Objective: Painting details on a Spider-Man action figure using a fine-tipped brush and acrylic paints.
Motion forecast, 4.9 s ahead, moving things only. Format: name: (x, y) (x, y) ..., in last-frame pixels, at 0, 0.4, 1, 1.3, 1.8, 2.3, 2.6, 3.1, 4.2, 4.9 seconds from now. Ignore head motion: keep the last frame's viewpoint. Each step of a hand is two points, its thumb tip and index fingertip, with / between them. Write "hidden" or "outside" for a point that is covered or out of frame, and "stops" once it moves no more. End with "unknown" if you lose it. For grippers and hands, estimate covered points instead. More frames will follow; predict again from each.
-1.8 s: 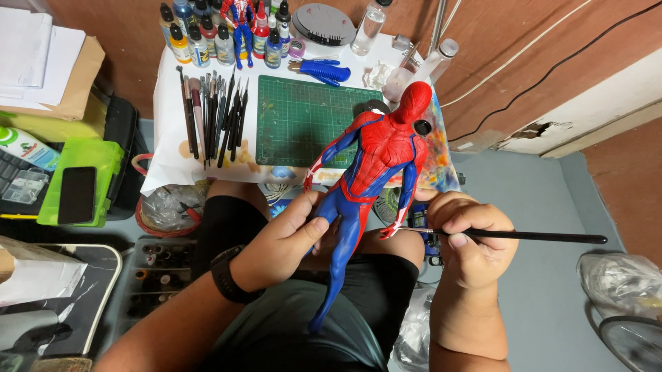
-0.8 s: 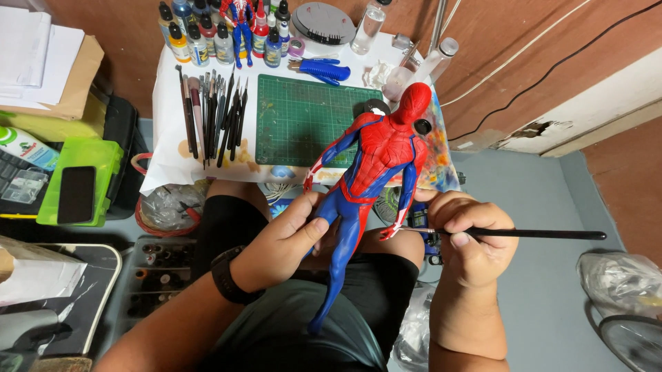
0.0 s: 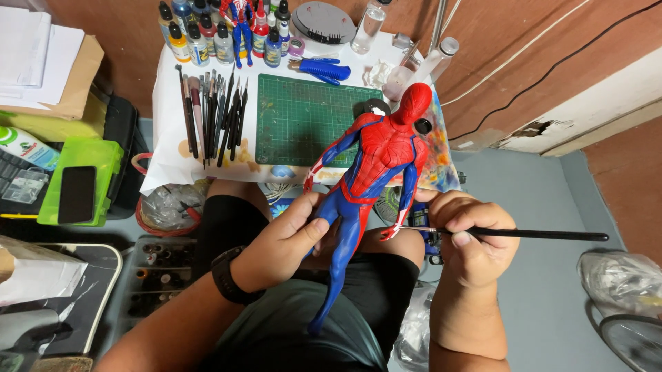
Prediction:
large Spider-Man action figure: (356, 199) (356, 198) (356, 198) (334, 182) (298, 154) (303, 153) (330, 175) (338, 188) stops
black fine-tipped paintbrush: (504, 232) (503, 233) (504, 233) (506, 205) (426, 125) (463, 139) (490, 220) (483, 239) (485, 246) (484, 246)
left hand: (324, 220)/(336, 205) (323, 220)/(336, 206) (325, 218)/(338, 203) (316, 207)/(330, 201) (266, 177)/(284, 163) (272, 173)/(291, 165) (303, 190)/(315, 196) (313, 203)/(325, 212) stops
right hand: (455, 235)/(452, 230) (455, 235)/(452, 230) (454, 235)/(453, 229) (478, 208)/(474, 202) (405, 121)/(403, 116) (432, 129)/(435, 124) (440, 226)/(440, 213) (425, 240)/(424, 233) (420, 240)/(419, 237) (418, 240)/(417, 237)

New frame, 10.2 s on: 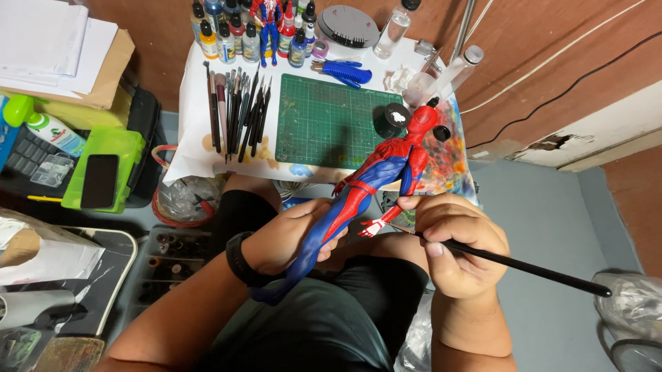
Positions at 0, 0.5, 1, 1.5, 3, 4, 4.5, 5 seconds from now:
black fine-tipped paintbrush: (499, 258) (503, 256) (501, 258) (502, 243) (509, 250) (500, 243) stops
left hand: (331, 206)/(345, 216) (334, 205)/(344, 216) (334, 205)/(342, 215) (325, 202)/(340, 207) (328, 217)/(321, 236) stops
right hand: (429, 242)/(427, 239) (435, 245)/(431, 243) (433, 246)/(431, 243) (452, 244)/(446, 237) (450, 249)/(448, 245) (435, 243)/(436, 243) stops

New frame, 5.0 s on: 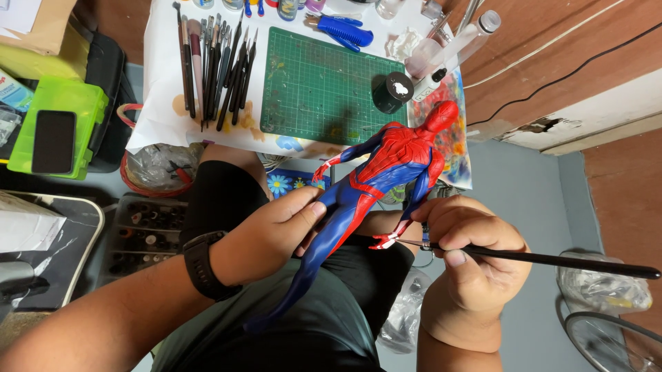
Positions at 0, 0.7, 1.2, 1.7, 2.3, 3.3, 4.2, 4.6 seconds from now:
large Spider-Man action figure: (360, 190) (360, 190) (360, 191) (360, 191) (360, 191) (358, 186) (319, 141) (319, 145)
black fine-tipped paintbrush: (528, 257) (528, 256) (529, 255) (530, 255) (530, 252) (536, 249) (511, 178) (498, 141)
left hand: (322, 206)/(315, 227) (322, 206)/(313, 226) (322, 205)/(312, 226) (322, 206)/(312, 227) (322, 206)/(312, 227) (321, 203)/(315, 222) (283, 153)/(292, 143) (287, 157)/(290, 136)
right hand: (449, 251)/(446, 249) (451, 249)/(447, 248) (453, 248)/(449, 247) (453, 248)/(450, 248) (453, 247)/(450, 247) (460, 245)/(457, 242) (496, 163)/(497, 158) (483, 129)/(482, 127)

